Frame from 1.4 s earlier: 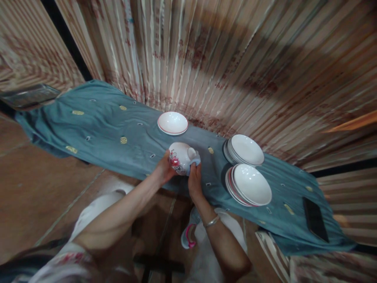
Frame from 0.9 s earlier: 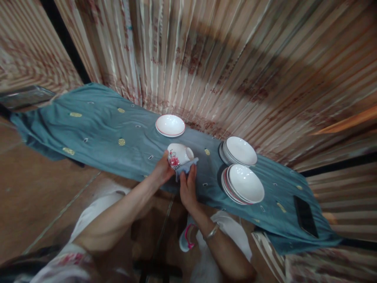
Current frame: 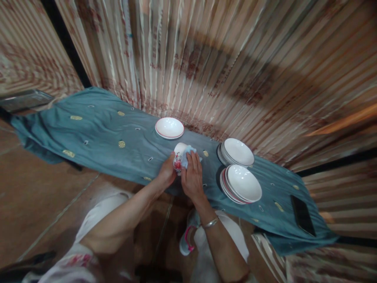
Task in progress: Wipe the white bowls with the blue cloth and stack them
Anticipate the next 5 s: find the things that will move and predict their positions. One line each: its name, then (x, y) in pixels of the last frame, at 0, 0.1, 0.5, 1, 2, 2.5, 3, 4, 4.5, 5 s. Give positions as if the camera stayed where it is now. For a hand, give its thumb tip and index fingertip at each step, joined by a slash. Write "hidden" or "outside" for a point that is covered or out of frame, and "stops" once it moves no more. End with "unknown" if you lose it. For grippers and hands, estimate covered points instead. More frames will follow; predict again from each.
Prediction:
blue cloth: (188, 155) (191, 154) (195, 151) (196, 162) (178, 163) (174, 151) (192, 148) (190, 163) (180, 171) (169, 162)
left hand: (175, 151)/(183, 151) (176, 152)/(184, 152) (174, 153)/(182, 152) (171, 153)/(180, 149) (168, 153)/(179, 151) (169, 152)/(178, 150) (172, 151)/(181, 150) (164, 156)/(174, 153) (165, 158)/(175, 155) (166, 160)/(173, 157)
right hand: (184, 166)/(186, 153) (188, 161)/(190, 150) (196, 154)/(191, 150) (195, 162)/(193, 157) (176, 176)/(176, 161) (175, 162)/(172, 151) (193, 147)/(188, 145) (191, 163)/(190, 158) (175, 185)/(181, 167) (169, 173)/(164, 162)

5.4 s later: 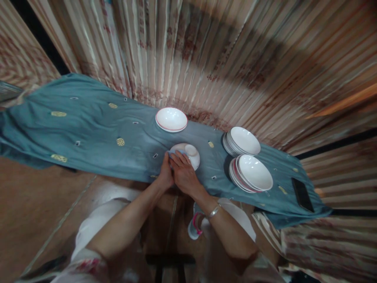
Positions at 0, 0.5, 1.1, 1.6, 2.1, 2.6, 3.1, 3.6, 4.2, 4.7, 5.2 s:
blue cloth: (173, 156) (186, 168) (197, 162) (193, 151) (183, 149) (186, 163) (186, 160) (178, 154) (175, 151) (193, 146) (197, 157)
right hand: (174, 167)/(166, 158) (187, 185)/(183, 170) (198, 164)/(200, 155) (195, 149)/(190, 142) (185, 153)/(180, 143) (192, 161)/(184, 152) (194, 157)/(187, 148) (180, 163)/(174, 153) (177, 147)/(175, 149) (193, 139)/(192, 151) (199, 157)/(198, 151)

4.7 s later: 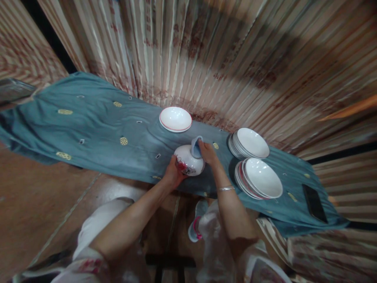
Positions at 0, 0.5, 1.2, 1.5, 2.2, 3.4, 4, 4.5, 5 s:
blue cloth: (196, 147) (200, 158) (191, 172) (188, 174) (178, 164) hidden (207, 152) (198, 164) (184, 164)
right hand: (197, 140)/(196, 152) (202, 159)/(202, 153) (186, 184)/(198, 168) (185, 189)/(186, 172) (180, 170)/(172, 163) unknown

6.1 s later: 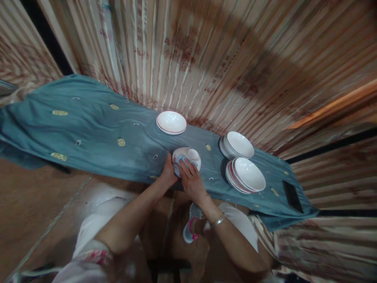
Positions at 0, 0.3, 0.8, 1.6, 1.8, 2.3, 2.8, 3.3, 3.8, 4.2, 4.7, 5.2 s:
white bowl with red flowers: (187, 160) (187, 159) (185, 161) (187, 162) (187, 160) (187, 159) (188, 159) (192, 153) (188, 152) (192, 156) (194, 159) (193, 159)
blue cloth: (180, 164) (187, 172) (196, 161) (172, 154) (173, 155) (179, 159) (190, 176) (201, 169) (207, 163) (211, 151) (204, 153) (194, 149)
right hand: (184, 177)/(176, 165) (186, 184)/(188, 169) (200, 163)/(200, 157) (173, 152)/(175, 152) (174, 159)/(171, 154) (179, 171)/(172, 165) (195, 179)/(186, 176) (204, 167)/(197, 165) (210, 162)/(204, 159) (211, 156)/(208, 149) (207, 156)/(203, 150) (199, 148)/(194, 147)

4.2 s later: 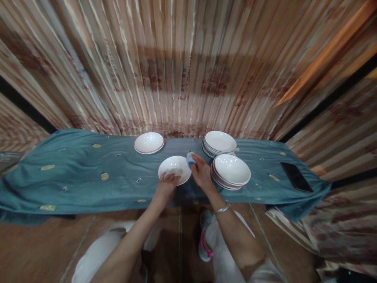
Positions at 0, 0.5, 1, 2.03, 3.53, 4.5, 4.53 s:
blue cloth: (191, 159) (188, 163) (177, 162) (163, 180) (192, 164) (194, 157) (194, 156)
left hand: (172, 185)/(182, 178) (178, 189)/(158, 164) (179, 186)/(166, 168) (176, 186)/(171, 177) (179, 185)/(166, 166) (174, 183)/(160, 162) (174, 183)/(160, 161)
right hand: (192, 164)/(188, 158) (190, 164)/(186, 159) (181, 159)/(177, 160) (170, 184)/(156, 182) (195, 168)/(189, 162) (191, 155)/(189, 160) (191, 155)/(189, 160)

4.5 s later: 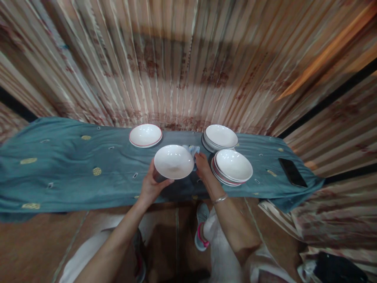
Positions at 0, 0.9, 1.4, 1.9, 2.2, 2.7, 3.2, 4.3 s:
white bowl with red flowers: (174, 163) (236, 160) (234, 162) stops
blue cloth: (194, 151) (259, 152) (255, 155) (259, 153) (275, 152) (209, 155) (167, 164) (155, 150)
left hand: (174, 179)/(157, 155) (235, 178)/(220, 148) (234, 178)/(221, 152) (235, 176)/(222, 152) (236, 178)/(221, 150) (217, 176)/(206, 155) (173, 172)/(166, 160) (147, 155)/(145, 152)
right hand: (191, 149)/(188, 155) (259, 153)/(250, 152) (256, 156)/(249, 155) (261, 156)/(255, 154) (278, 153)/(269, 151) (216, 157)/(208, 151) (170, 165)/(167, 154) (153, 143)/(153, 144)

